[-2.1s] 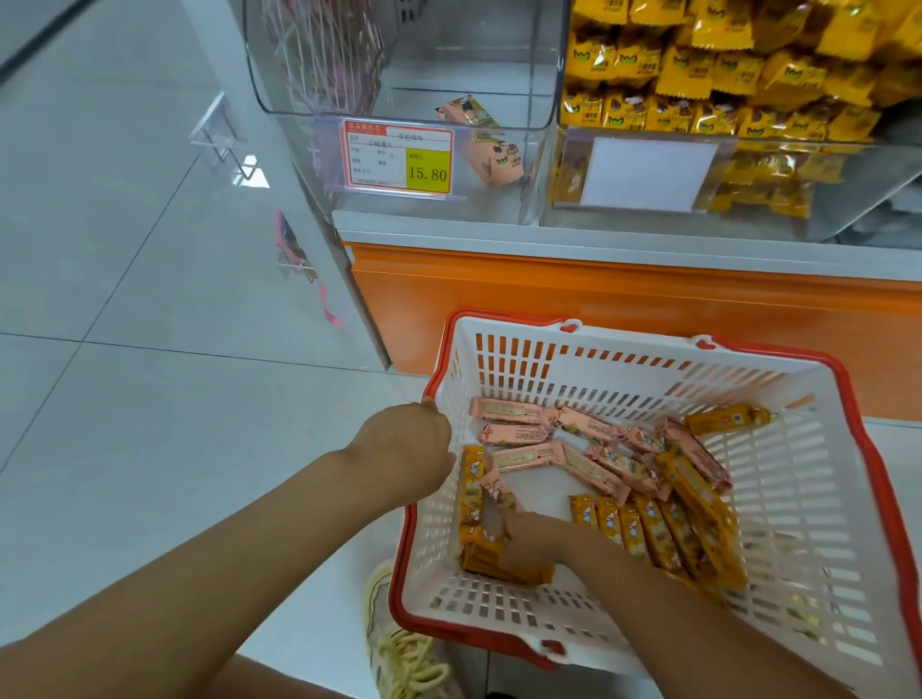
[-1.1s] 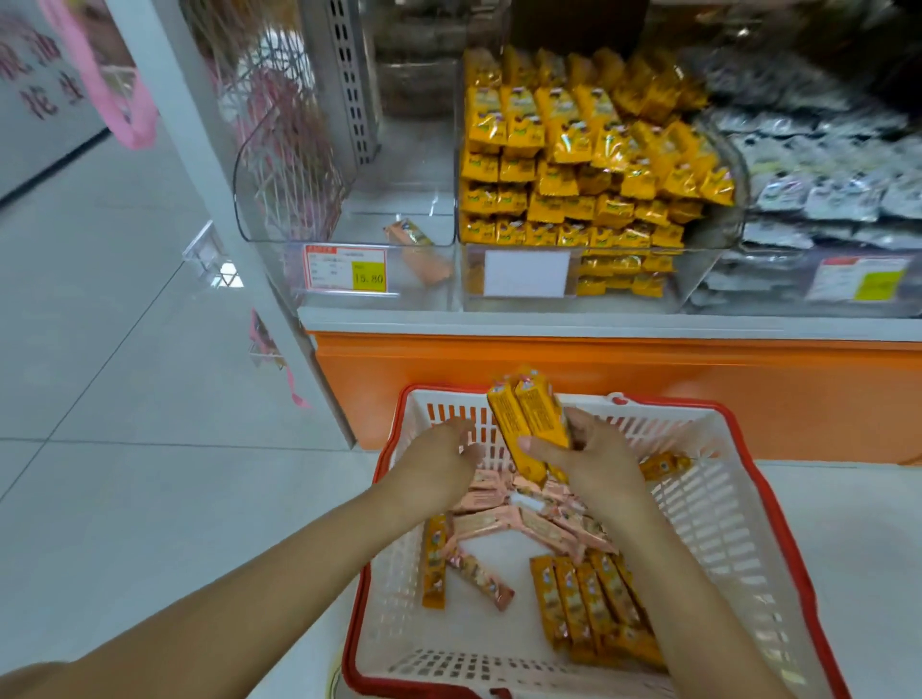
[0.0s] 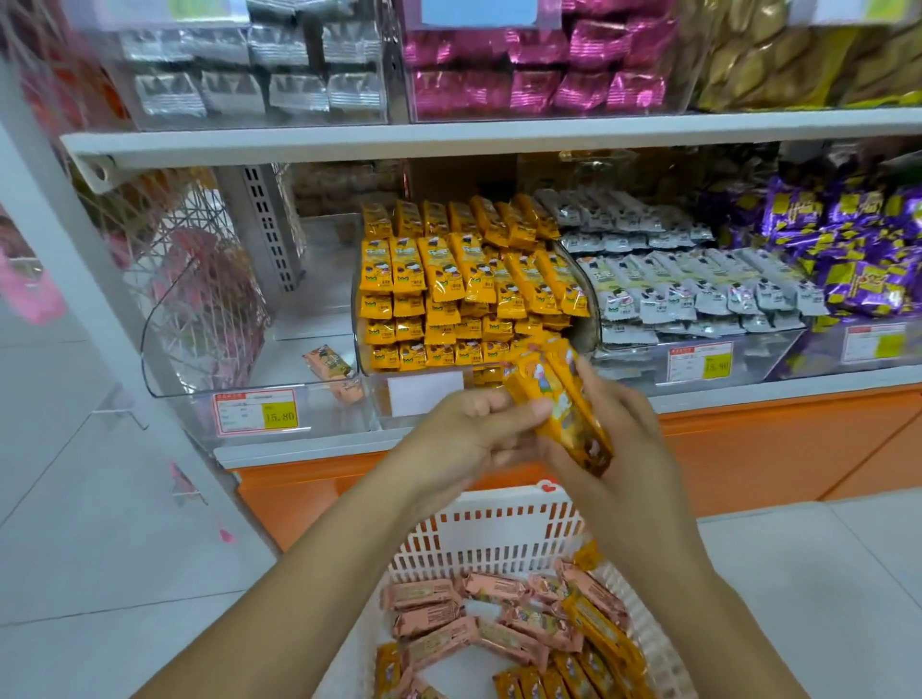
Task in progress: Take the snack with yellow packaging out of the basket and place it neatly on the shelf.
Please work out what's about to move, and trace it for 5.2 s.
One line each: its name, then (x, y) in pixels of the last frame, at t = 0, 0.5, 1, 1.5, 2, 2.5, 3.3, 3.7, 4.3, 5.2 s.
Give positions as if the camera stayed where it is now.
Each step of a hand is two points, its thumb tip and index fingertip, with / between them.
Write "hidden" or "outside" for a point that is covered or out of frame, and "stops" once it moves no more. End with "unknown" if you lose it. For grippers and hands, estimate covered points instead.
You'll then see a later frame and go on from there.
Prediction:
bunch of yellow snack packets: (559, 401) (516, 258) (510, 256) (523, 257) stops
bunch of yellow snack packets: (519, 686) (519, 686) (519, 686) (519, 686) outside outside (573, 437) (559, 225) (533, 223) (382, 204)
left hand: (549, 407)/(563, 414) (446, 320)/(462, 306) (443, 320)/(454, 304) (416, 572)/(398, 585) (362, 664)/(346, 662) (362, 676)/(343, 674) (392, 386)/(392, 361) (393, 321)/(350, 264) (419, 318)/(377, 255) (388, 318)/(375, 272)
right hand: (539, 439)/(578, 349) (502, 258)/(515, 231) (507, 245)/(514, 237) (540, 591)/(562, 613) outside outside (586, 445)/(574, 420) (565, 226)/(580, 239) (550, 219)/(550, 263) (374, 181)/(395, 201)

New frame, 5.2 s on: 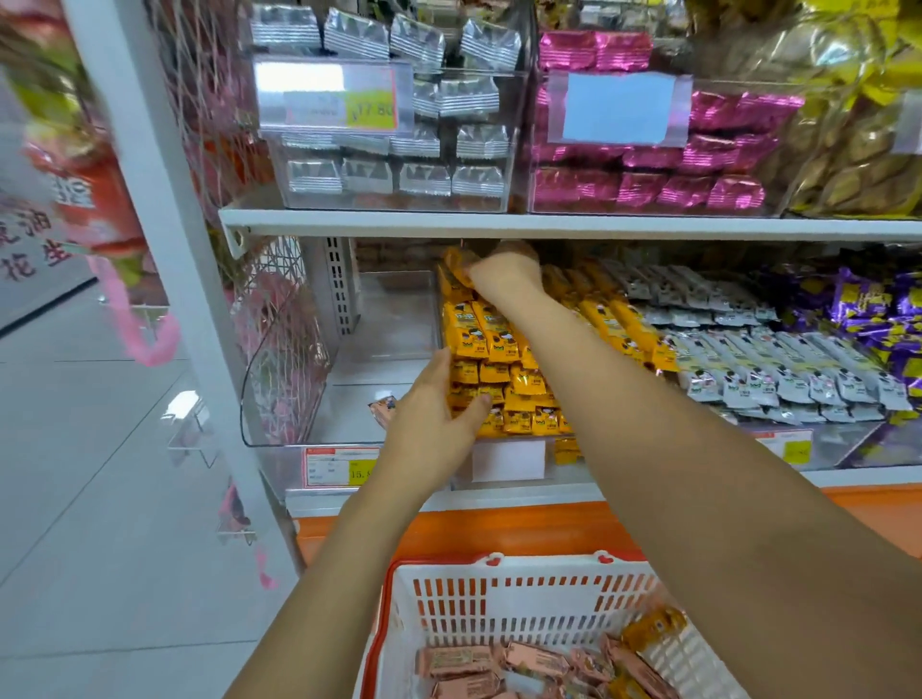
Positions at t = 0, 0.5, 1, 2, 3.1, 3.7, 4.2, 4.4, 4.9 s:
bunch of yellow snack packets: outside outside outside (555, 693) (516, 267) (506, 260) (512, 271) stops
left hand: (486, 387)/(472, 340) (476, 414)/(464, 365) outside/(448, 691) outside (472, 283)/(461, 271) (475, 290)/(481, 304) (506, 408)/(489, 455) (511, 596)/(490, 635) outside
right hand: (467, 251)/(481, 269) (475, 269)/(484, 296) outside outside (520, 272)/(539, 275) (491, 264)/(508, 273) (570, 423)/(625, 466) (589, 601)/(636, 626) outside

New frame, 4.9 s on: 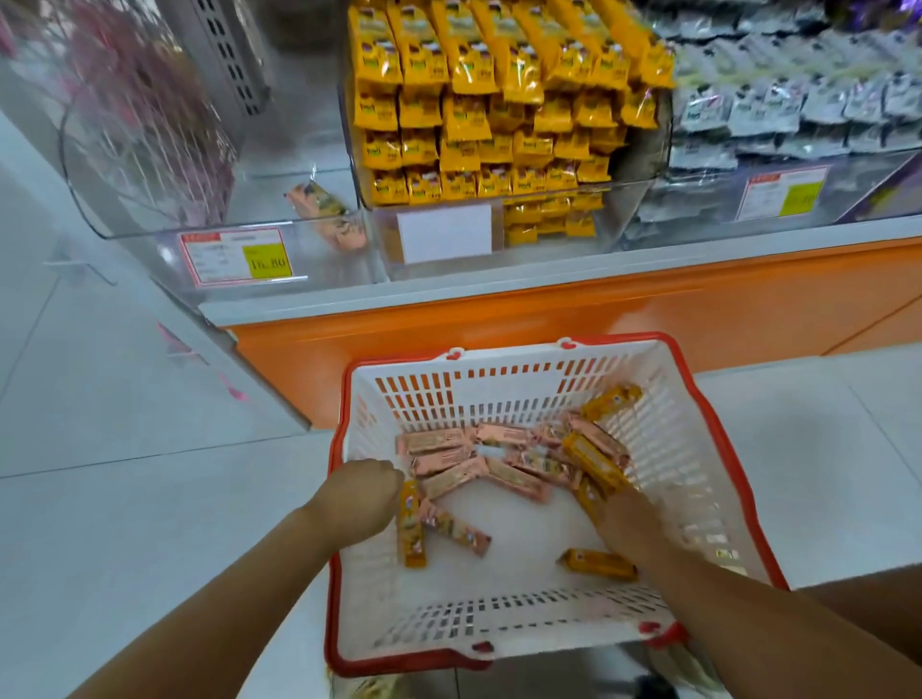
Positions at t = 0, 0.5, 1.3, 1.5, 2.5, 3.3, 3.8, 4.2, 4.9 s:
bunch of yellow snack packets: (592, 499) (573, 516) (494, 400) (497, 360) (569, 9) outside outside stops
yellow snack packet: (594, 460) (594, 460) (594, 460) (594, 460) (594, 460) (594, 460) (594, 460) (594, 460) (565, 447)
left hand: (390, 506)/(381, 506) (370, 517)/(372, 511) (494, 398)/(506, 390) (488, 366)/(515, 356) (523, 72)/(516, 62) outside (454, 106)/(420, 181) (415, 456)/(416, 438) (422, 486)/(414, 489)
right hand: (595, 500)/(604, 516) (551, 532)/(583, 503) (502, 434)/(501, 393) (535, 373)/(535, 337) (548, 109)/outside outside outside/(577, 49) (561, 430)/(577, 414) (575, 465)/(574, 427)

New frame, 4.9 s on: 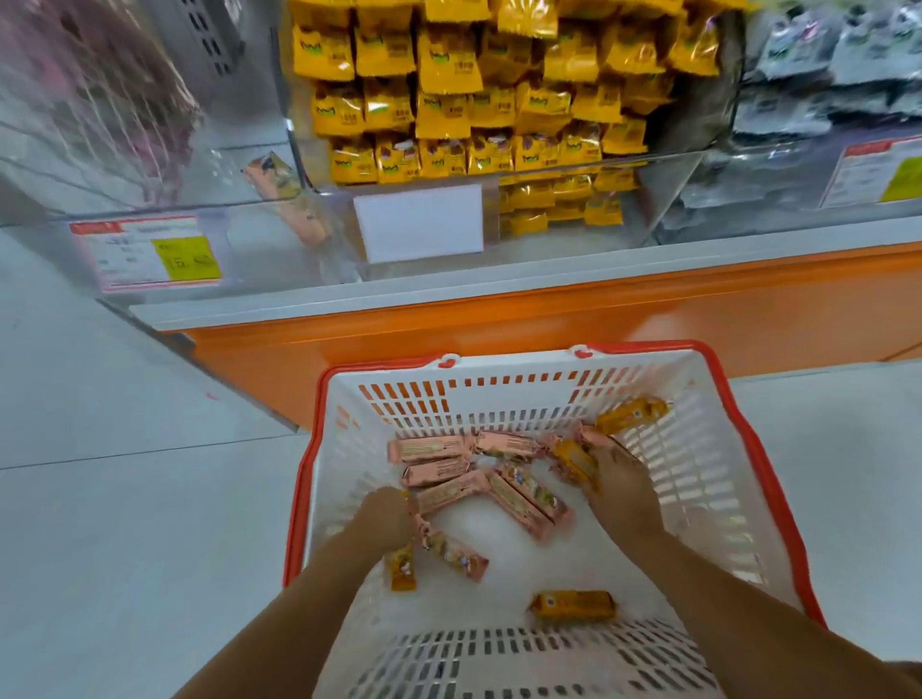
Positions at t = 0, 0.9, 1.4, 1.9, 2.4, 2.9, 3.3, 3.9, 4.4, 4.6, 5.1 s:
yellow snack packet: (576, 463) (572, 474) (519, 425) (559, 349) outside outside outside outside outside stops
yellow snack packet: (401, 559) (442, 568) (493, 460) (509, 391) outside outside outside outside stops
left hand: (411, 506)/(403, 506) (452, 559)/(433, 565) (494, 436)/(498, 439) (532, 319)/(522, 320) outside outside outside outside (501, 307)/(442, 380) (419, 469)/(398, 492) (482, 541)/(483, 545)
right hand: (587, 483)/(587, 440) (572, 479)/(552, 466) (529, 416)/(514, 402) (542, 430)/(562, 295) outside outside outside outside (614, 201)/(697, 237) (596, 446)/(615, 432) (653, 414)/(637, 379)

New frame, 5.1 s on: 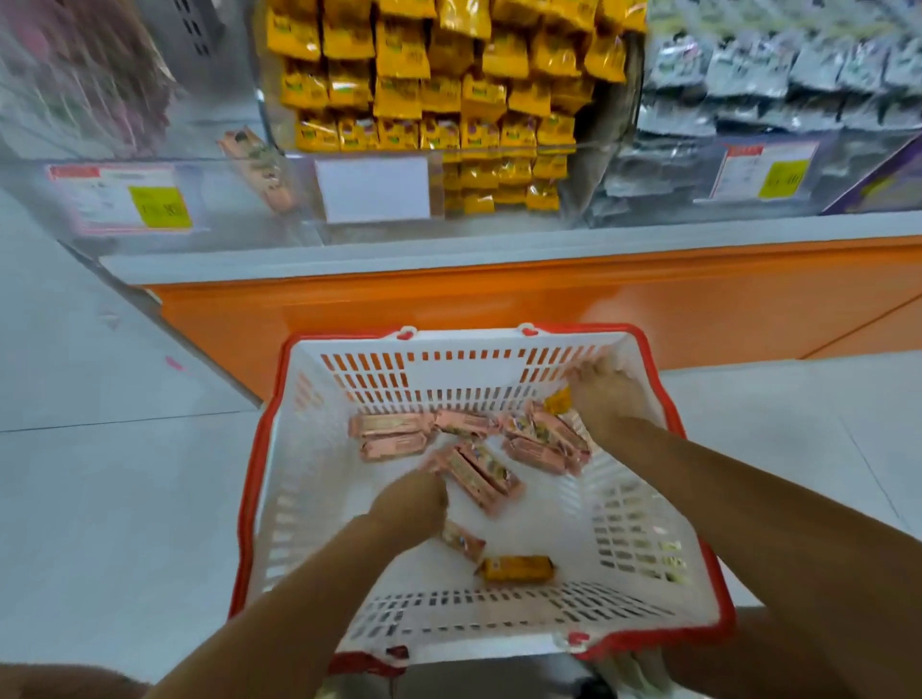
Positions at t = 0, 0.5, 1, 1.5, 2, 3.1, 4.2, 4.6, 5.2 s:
yellow snack packet: (516, 569) (524, 569) (550, 523) (485, 372) (453, 312) (376, 151) (369, 59) outside outside
yellow snack packet: (562, 399) (564, 406) (551, 407) (498, 312) (504, 265) (464, 111) (428, 53) outside outside
left hand: (432, 504)/(434, 509) (504, 568)/(496, 568) (541, 508)/(526, 523) (462, 332)/(474, 352) (448, 268)/(454, 258) (330, 27)/(360, 85) outside outside outside
right hand: (591, 391)/(580, 360) (602, 405)/(585, 379) (564, 415)/(563, 389) (548, 297)/(525, 305) (556, 232)/(525, 293) (436, 80)/(467, 40) (324, 87)/outside outside outside

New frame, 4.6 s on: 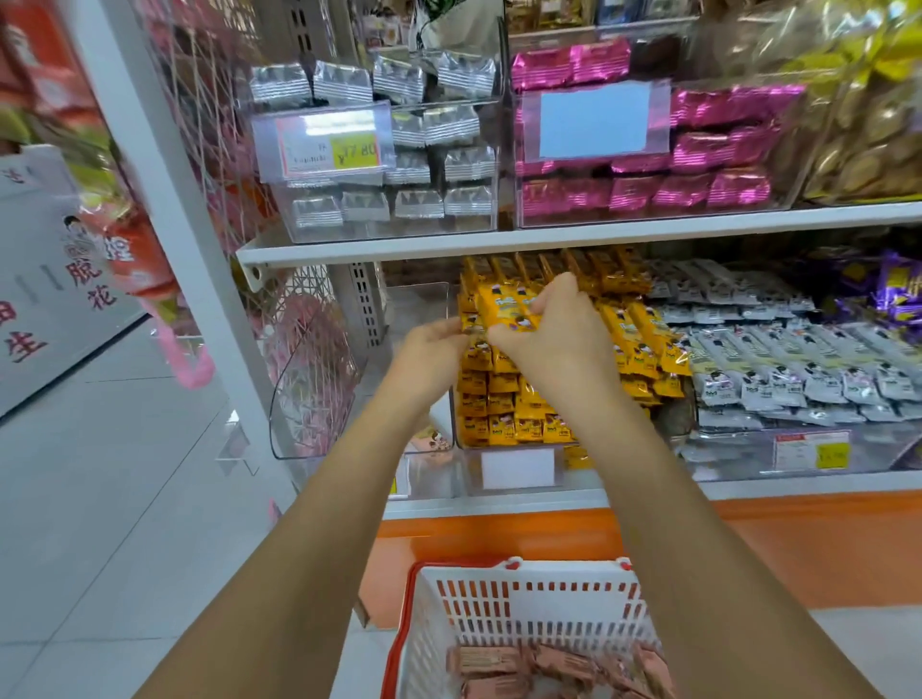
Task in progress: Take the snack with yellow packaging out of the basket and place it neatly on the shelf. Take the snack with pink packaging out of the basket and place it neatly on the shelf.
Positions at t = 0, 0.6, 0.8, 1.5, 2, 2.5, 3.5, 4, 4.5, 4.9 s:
yellow snack packet: (497, 307) (480, 324) stops
yellow snack packet: (524, 304) (515, 323) stops
bunch of pink snack packets: outside outside outside outside outside (465, 579) (426, 536) (358, 451) (350, 377) (355, 402)
left hand: (471, 342)/(497, 335) (450, 370)/(480, 366) (436, 404)/(440, 436) (405, 678)/(387, 611) (410, 673)/(394, 653) (480, 602)/(494, 590) (452, 511)/(451, 507) (374, 439)/(397, 435) (273, 408)/(272, 413) (280, 440)/(274, 449)
right hand: (489, 325)/(538, 296) (484, 324)/(504, 315) (506, 468)/(542, 498) outside outside (459, 616)/(471, 557) (395, 435)/(440, 466) (365, 500)/(369, 410) (388, 399)/(368, 354) (372, 423)/(345, 381)

